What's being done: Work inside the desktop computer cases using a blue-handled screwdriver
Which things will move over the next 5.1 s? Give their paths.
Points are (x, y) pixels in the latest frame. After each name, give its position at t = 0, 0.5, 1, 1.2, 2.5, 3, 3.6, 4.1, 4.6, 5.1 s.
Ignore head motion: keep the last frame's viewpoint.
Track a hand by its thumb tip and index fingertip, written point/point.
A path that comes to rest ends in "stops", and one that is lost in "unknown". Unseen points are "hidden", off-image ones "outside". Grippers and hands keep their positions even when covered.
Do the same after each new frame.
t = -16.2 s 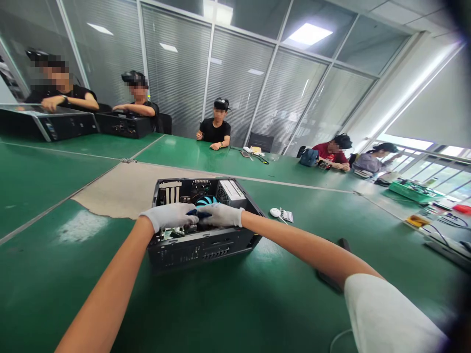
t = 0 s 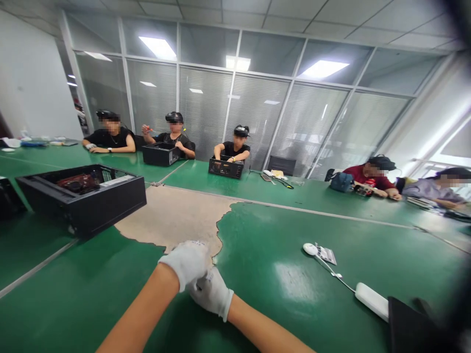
black computer case with blue fan: (226, 169) (226, 169) (226, 169) (226, 169) (229, 203) (238, 261) (234, 258) stops
blue-handled screwdriver: hidden hidden hidden hidden (189, 237) (223, 252) (224, 251) (224, 250) (223, 239) (224, 248)

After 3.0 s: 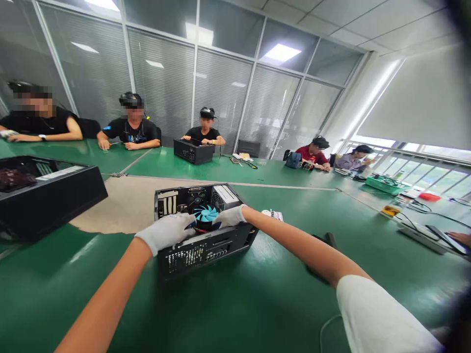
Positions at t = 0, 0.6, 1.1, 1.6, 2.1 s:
blue-handled screwdriver: (191, 226) (192, 224) (192, 223) (191, 215) (193, 222)
right hand: (219, 229)/(213, 231) (204, 226)/(201, 226) (206, 224)/(202, 222) (201, 218)/(205, 223) (201, 221)/(209, 227)

